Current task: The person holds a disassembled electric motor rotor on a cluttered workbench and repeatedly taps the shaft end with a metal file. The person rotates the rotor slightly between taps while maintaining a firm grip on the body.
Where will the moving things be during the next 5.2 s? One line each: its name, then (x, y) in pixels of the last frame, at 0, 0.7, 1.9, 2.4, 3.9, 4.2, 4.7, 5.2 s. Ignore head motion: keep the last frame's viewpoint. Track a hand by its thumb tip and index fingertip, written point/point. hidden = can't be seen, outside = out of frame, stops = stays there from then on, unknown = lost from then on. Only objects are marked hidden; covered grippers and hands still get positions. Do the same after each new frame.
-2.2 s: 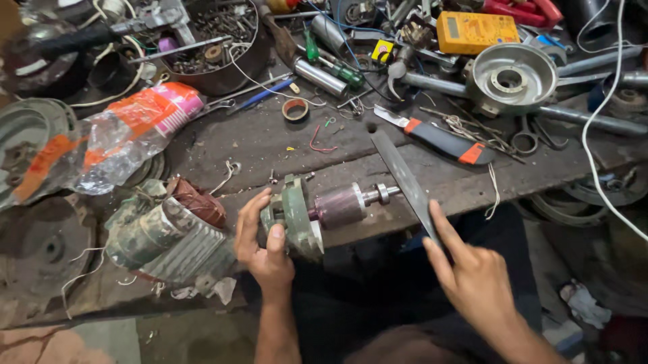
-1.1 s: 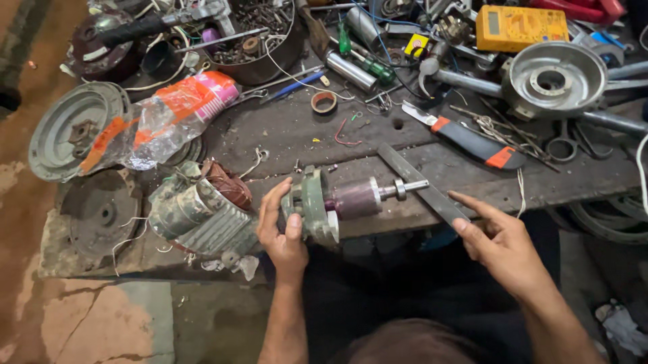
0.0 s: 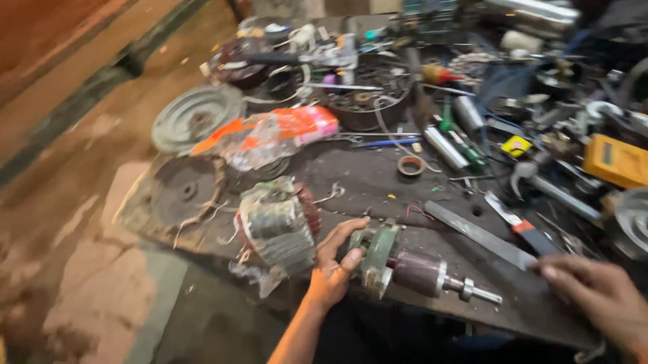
flat metal file: (489, 240) (481, 258) (510, 284) (501, 323) (483, 316) (487, 323) (492, 324) (495, 341)
left hand: (361, 252)/(365, 223) (357, 265)/(359, 235) (368, 261)/(367, 228) (367, 264)/(367, 229) (348, 258)/(357, 228) (362, 266)/(358, 237) (364, 261)/(366, 236) (362, 268)/(364, 241)
right hand: (548, 273)/(536, 268) (529, 298)/(527, 282) (517, 342)/(523, 316) outside/(502, 319) outside/(480, 330) outside/(481, 331) outside/(508, 327) outside/(515, 341)

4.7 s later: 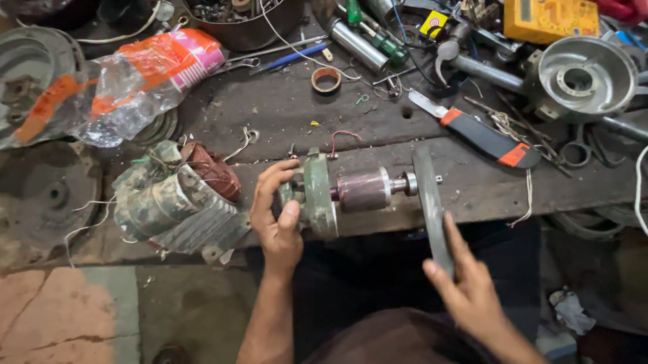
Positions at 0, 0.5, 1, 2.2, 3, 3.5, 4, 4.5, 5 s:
motor rotor with green end cover: (347, 192) (348, 195) (348, 194) (345, 196) (348, 193) (348, 184) (346, 178) (347, 183) (347, 184)
flat metal file: (432, 214) (438, 230) (434, 236) (432, 226) (431, 200) (435, 217) (432, 199) (431, 185) (431, 193)
left hand: (295, 203)/(291, 173) (295, 210)/(290, 179) (296, 208)/(293, 177) (302, 215)/(288, 180) (306, 216)/(292, 182) (307, 200)/(292, 158) (304, 195)/(290, 155) (305, 203)/(292, 158) (306, 208)/(292, 163)
right hand: (427, 261)/(446, 212) (436, 270)/(454, 223) (427, 265)/(446, 225) (431, 264)/(447, 223) (432, 239)/(449, 201) (431, 248)/(445, 209) (430, 234)/(445, 195) (437, 225)/(445, 186) (430, 235)/(449, 191)

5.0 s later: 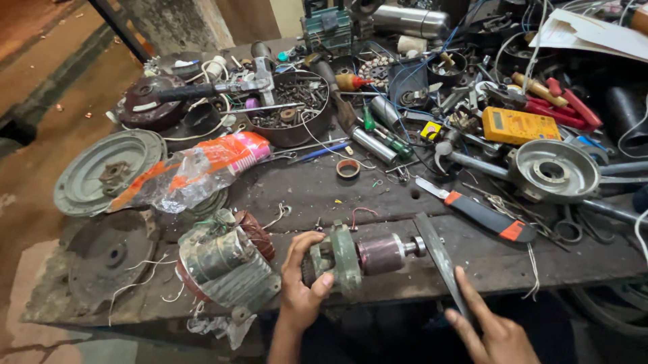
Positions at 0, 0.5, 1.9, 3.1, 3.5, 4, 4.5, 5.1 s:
flat metal file: (448, 273) (445, 268) (444, 272) (452, 294) (456, 300) (445, 307) (448, 299) (448, 291)
left hand: (331, 276)/(319, 237) (328, 275)/(320, 238) (320, 278)/(314, 240) (322, 275)/(315, 238) (321, 275)/(314, 237) (319, 279)/(317, 241) (319, 271)/(317, 232) (319, 272)/(319, 238)
right hand: (451, 317)/(464, 271) (451, 310)/(458, 268) (453, 309)/(460, 275) (452, 327)/(465, 296) (461, 342)/(479, 312) (452, 341)/(466, 309) (450, 333)/(463, 302) (452, 327)/(463, 296)

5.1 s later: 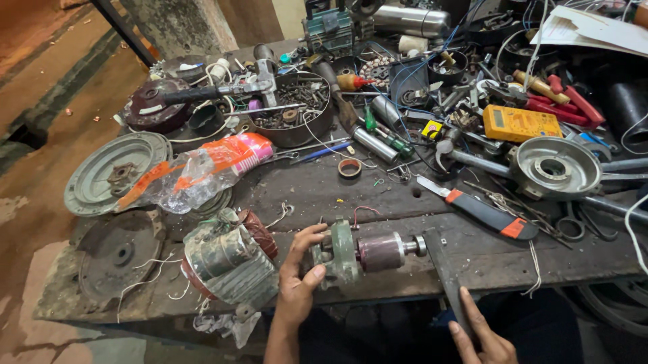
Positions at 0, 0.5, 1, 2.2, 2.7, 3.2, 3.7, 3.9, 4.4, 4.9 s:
flat metal file: (452, 289) (459, 300) (455, 289) (443, 291) (446, 291) (438, 267) (440, 262) (444, 283) (443, 268) (484, 302)
right hand: (455, 325)/(467, 295) (463, 333)/(471, 307) (457, 339)/(467, 286) (441, 334)/(454, 277) (445, 332)/(458, 279) (437, 309)/(452, 258) (441, 304)/(452, 252) (444, 331)/(458, 275) (443, 313)/(455, 260) (491, 350)/(496, 296)

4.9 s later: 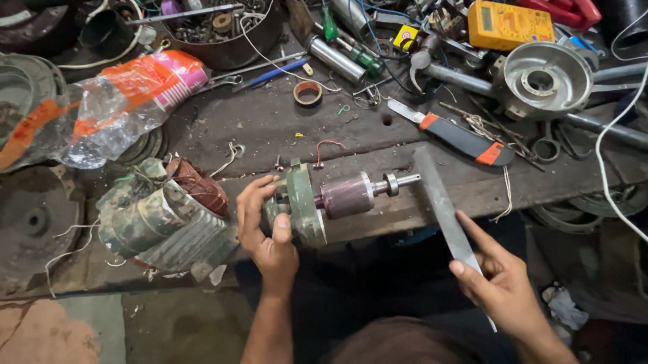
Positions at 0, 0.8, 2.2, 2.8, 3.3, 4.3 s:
motor rotor with green end cover: (332, 198) (329, 199) (333, 199) (336, 197) (347, 201) (301, 186)
flat metal file: (450, 224) (407, 204) (415, 202) (425, 213) (425, 211) (405, 149)
left hand: (286, 215)/(273, 186) (288, 219)/(270, 192) (286, 219)/(276, 193) (288, 217)/(281, 187) (294, 203)/(295, 177) (253, 208)/(238, 179)
right hand: (454, 268)/(461, 217) (413, 233)/(405, 212) (428, 238)/(423, 214) (430, 250)/(438, 203) (438, 245)/(442, 208) (418, 197)/(412, 145)

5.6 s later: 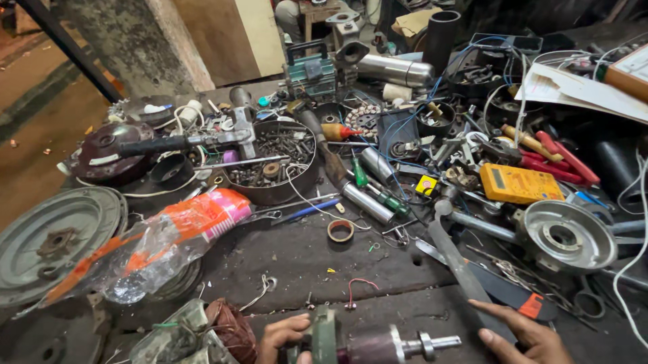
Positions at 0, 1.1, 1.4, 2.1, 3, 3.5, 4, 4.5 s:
motor rotor with green end cover: (357, 350) (364, 340) (365, 339) (365, 341) (365, 339) (368, 344) (364, 340) (363, 341)
flat metal file: (471, 286) (497, 355) (514, 347) (426, 336) (430, 362) outside (451, 336) (451, 339)
left hand: (311, 344)/(297, 333) (318, 330)/(313, 315) (319, 331)/(314, 315) (318, 335)/(313, 320) (320, 338)/(313, 317) (320, 345)/(314, 325) stops
right hand: (482, 332)/(475, 303) outside outside outside outside/(426, 362) outside (473, 359)/(459, 355) outside

